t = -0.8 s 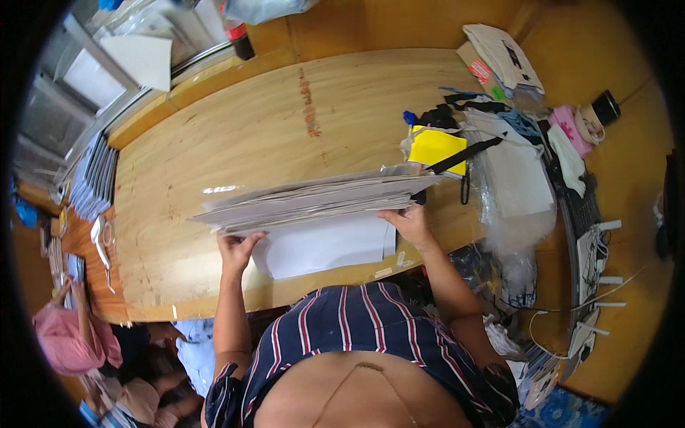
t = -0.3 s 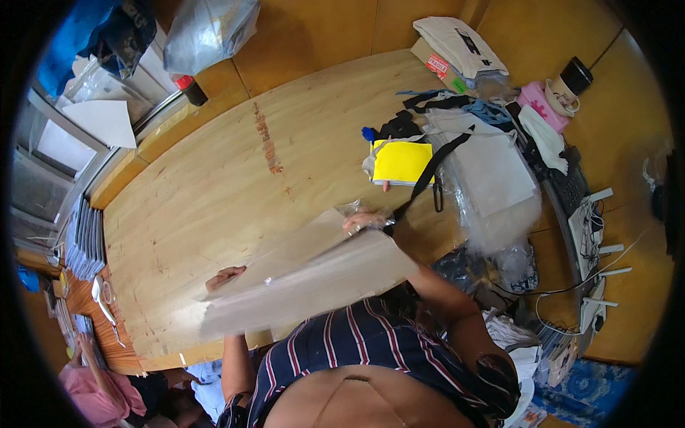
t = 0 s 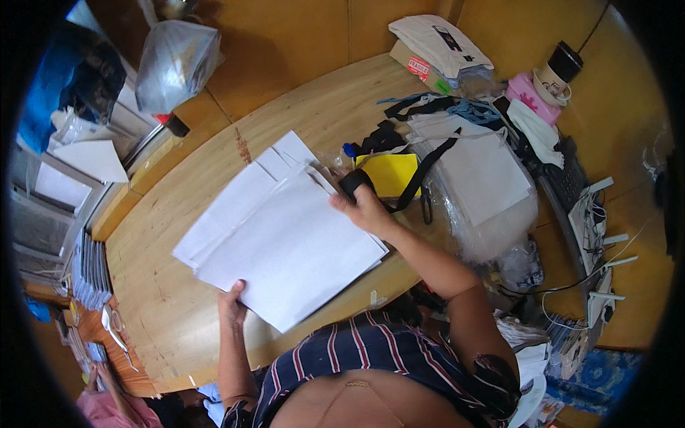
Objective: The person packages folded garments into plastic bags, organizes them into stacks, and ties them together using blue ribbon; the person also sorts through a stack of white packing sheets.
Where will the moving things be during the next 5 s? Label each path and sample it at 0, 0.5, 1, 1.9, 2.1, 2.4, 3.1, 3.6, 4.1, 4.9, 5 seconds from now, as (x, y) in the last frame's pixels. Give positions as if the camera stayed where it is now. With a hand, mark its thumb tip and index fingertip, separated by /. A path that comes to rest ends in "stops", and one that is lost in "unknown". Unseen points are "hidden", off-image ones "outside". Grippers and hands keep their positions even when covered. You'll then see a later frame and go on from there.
stack of white packing sheets: (284, 238) (336, 257) (337, 254) (356, 100) (374, 94) (364, 88) stops
folded cream garment with tag: (441, 44) (441, 44) (441, 44) (441, 35) (447, 38) (442, 30) (445, 44) (362, 111) (268, 296) (248, 289) (248, 289)
yellow notebook: (387, 174) (387, 174) (387, 174) (387, 174) (387, 174) (387, 174) (387, 174) (387, 174) (387, 174) (374, 178) (374, 175)
long black fabric strip: (420, 173) (431, 153) (385, 144) (460, 106) stops
left hand: (241, 281)/(229, 264) (288, 259)/(282, 244) (303, 283)/(289, 267) (323, 103)/(318, 102) (348, 92)/(336, 87) (418, 61)/(423, 64) (425, 57)/(431, 62) (312, 137)/(307, 147) (257, 334)/(246, 330) (295, 294)/(285, 270) (294, 294)/(285, 270)
right hand: (335, 192)/(337, 180) (482, 129)/(482, 123) (387, 137)/(378, 132) (446, 63)/(452, 51) (439, 63)/(440, 54) (453, 49)/(449, 48) (501, 73)/(471, 82) (393, 118)/(391, 106) (340, 285)/(339, 273) (385, 212)/(378, 192) (384, 206)/(378, 186)

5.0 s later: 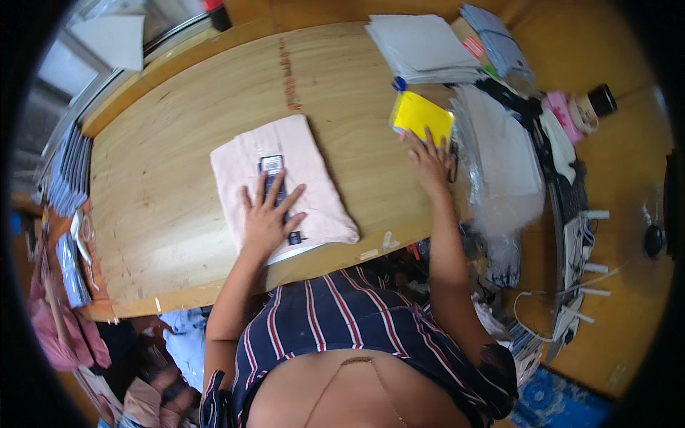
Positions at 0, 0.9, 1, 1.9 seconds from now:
clear plastic bag with white sheet: hidden (561, 162) (524, 144) (358, 142)
yellow notebook: (423, 119) (438, 110) stops
left hand: (305, 215)/(304, 186) (385, 191)/(387, 159) (382, 177)/(367, 138) (405, 211)/(419, 182)
right hand: (414, 154)/(414, 134) (554, 191)/(559, 185) (497, 178)/(505, 164) (425, 204)/(425, 186)

